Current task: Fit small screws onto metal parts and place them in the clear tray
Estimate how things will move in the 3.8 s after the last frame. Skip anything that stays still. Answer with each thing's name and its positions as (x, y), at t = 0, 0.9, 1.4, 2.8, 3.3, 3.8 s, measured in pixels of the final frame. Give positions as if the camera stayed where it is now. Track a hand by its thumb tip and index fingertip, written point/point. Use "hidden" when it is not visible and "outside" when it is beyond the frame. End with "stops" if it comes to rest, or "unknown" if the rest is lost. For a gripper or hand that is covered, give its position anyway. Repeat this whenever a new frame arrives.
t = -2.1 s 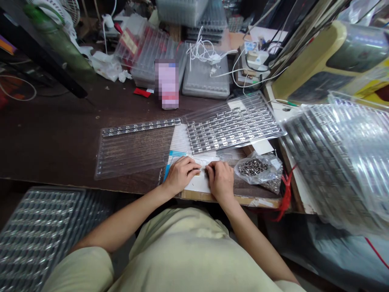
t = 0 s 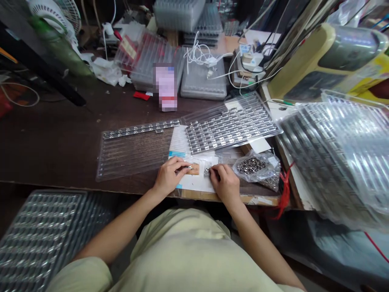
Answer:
small shiny metal part: (190, 167) (187, 164) (199, 167) (160, 129) hidden hidden
small shiny metal part: hidden hidden hidden hidden (190, 122) (183, 167)
left hand: (189, 168)/(191, 164) (186, 163)/(188, 161) (198, 167)/(199, 164) (163, 130)/(164, 130) (189, 121)/(188, 122) (184, 169)/(186, 166)
right hand: (213, 169)/(211, 169) (190, 167)/(189, 166) (206, 170)/(206, 170) (197, 167)/(197, 168) (201, 167)/(198, 161) (210, 169)/(209, 170)

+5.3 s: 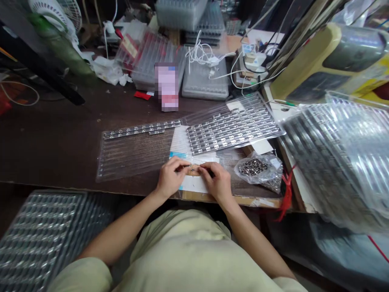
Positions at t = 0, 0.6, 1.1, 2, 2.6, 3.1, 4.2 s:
green-handled screwdriver: hidden hidden hidden (346, 190) (214, 195) (214, 187) (211, 192)
small shiny metal part: (190, 167) (191, 167) (191, 168) (205, 176) (198, 179) (196, 174) (190, 172)
left hand: (188, 167)/(190, 165) (191, 169)/(189, 165) (193, 170)/(191, 167) (207, 181)/(205, 176) (199, 181)/(198, 177) (196, 178)/(195, 175) (190, 175)/(187, 172)
right hand: (201, 168)/(200, 168) (291, 175)/(285, 166) (289, 172)/(283, 169) (323, 185)/(302, 173) (220, 201)/(204, 193) (215, 190)/(212, 191) (212, 200)/(213, 193)

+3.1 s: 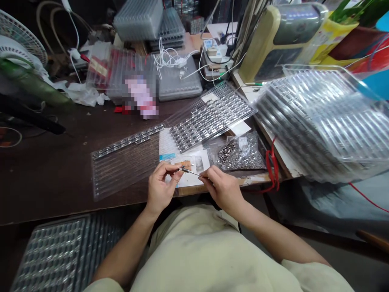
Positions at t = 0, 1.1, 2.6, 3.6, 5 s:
green-handled screwdriver: (201, 176) (199, 181) (195, 182) (196, 181) (196, 184)
small shiny metal part: (181, 169) (175, 169) (172, 170) (174, 168) (173, 171)
left hand: (181, 172)/(180, 170) (175, 171)/(174, 169) (173, 171)/(172, 169) stops
right hand: (201, 179)/(201, 180) (200, 188)/(202, 182) (203, 179)/(203, 189) (196, 183)/(199, 184) (199, 187)/(200, 187)

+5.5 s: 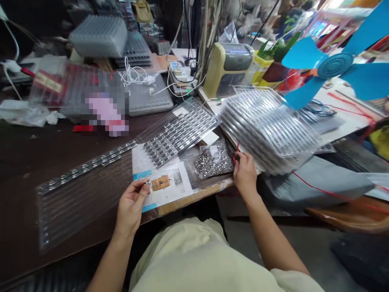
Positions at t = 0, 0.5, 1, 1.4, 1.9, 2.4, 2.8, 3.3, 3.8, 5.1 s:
clear plastic bag of small screws: (213, 161) (213, 161) (213, 161) (213, 161) (213, 161) (213, 161) (213, 161) (213, 161) (213, 161) (193, 171)
small shiny metal part: (148, 182) (149, 188) (153, 183) (145, 182) (138, 183) (164, 181) (164, 182) (136, 154) (119, 157) hidden
left hand: (147, 186)/(145, 182) (148, 191)/(149, 188) (153, 183)/(154, 181) (143, 179)/(145, 178) (137, 181)/(141, 180) (164, 182)/(166, 179) (165, 181)/(166, 179) (139, 158)/(140, 156) (123, 158)/(125, 157) (177, 184)/(182, 187)
right hand: (237, 161)/(236, 152) (171, 180)/(171, 178) (173, 176)/(167, 176) (156, 184)/(156, 184) (173, 176)/(170, 170) (195, 165)/(194, 162) (199, 165)/(196, 164) (174, 177)/(169, 175) (157, 183)/(156, 183) (189, 154)/(188, 156)

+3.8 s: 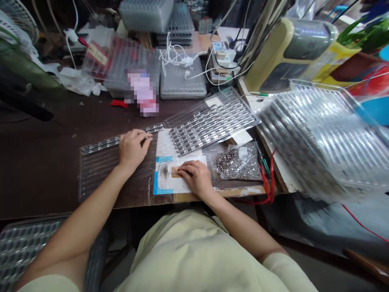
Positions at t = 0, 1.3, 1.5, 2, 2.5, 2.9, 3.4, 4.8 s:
clear plastic bag of small screws: (238, 163) (218, 168) (215, 169) (212, 169) (211, 168) (224, 168) stops
small shiny metal part: hidden hidden hidden hidden hidden hidden (173, 129) (180, 170)
left hand: (153, 139)/(154, 138) (200, 178)/(205, 182) (202, 182)/(206, 186) (203, 155)/(201, 154) (199, 153)/(198, 152) (162, 165)/(165, 164) (174, 127)/(173, 128) (177, 170)/(181, 166)
right hand: (179, 171)/(178, 170) (220, 151)/(218, 152) (215, 156)/(211, 154) (211, 159)/(209, 155) (214, 166)/(209, 162) (191, 170)/(191, 169) (195, 167)/(193, 169) (184, 167)/(187, 167)

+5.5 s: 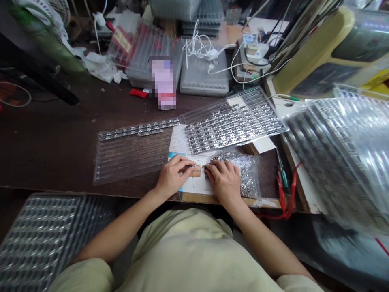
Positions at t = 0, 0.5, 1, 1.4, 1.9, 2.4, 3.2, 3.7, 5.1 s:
small shiny metal part: (193, 167) (201, 169) (174, 130) (158, 131) hidden hidden hidden hidden hidden
small shiny metal part: hidden hidden hidden hidden hidden hidden (187, 167) (192, 172) (200, 169)
left hand: (192, 168)/(195, 164) (199, 172)/(202, 169) (178, 136)/(179, 133) (160, 129)/(162, 129) (161, 118)/(162, 119) (169, 123)/(170, 124) (187, 169)/(189, 166) (193, 172)/(195, 169) (200, 173)/(201, 171)
right hand: (207, 169)/(207, 166) (212, 167)/(210, 166) (212, 167)/(208, 166) (192, 169)/(195, 170) (191, 171)/(190, 167) (205, 168)/(205, 167) (210, 168)/(206, 163) (209, 168)/(205, 165) (206, 168)/(203, 163)

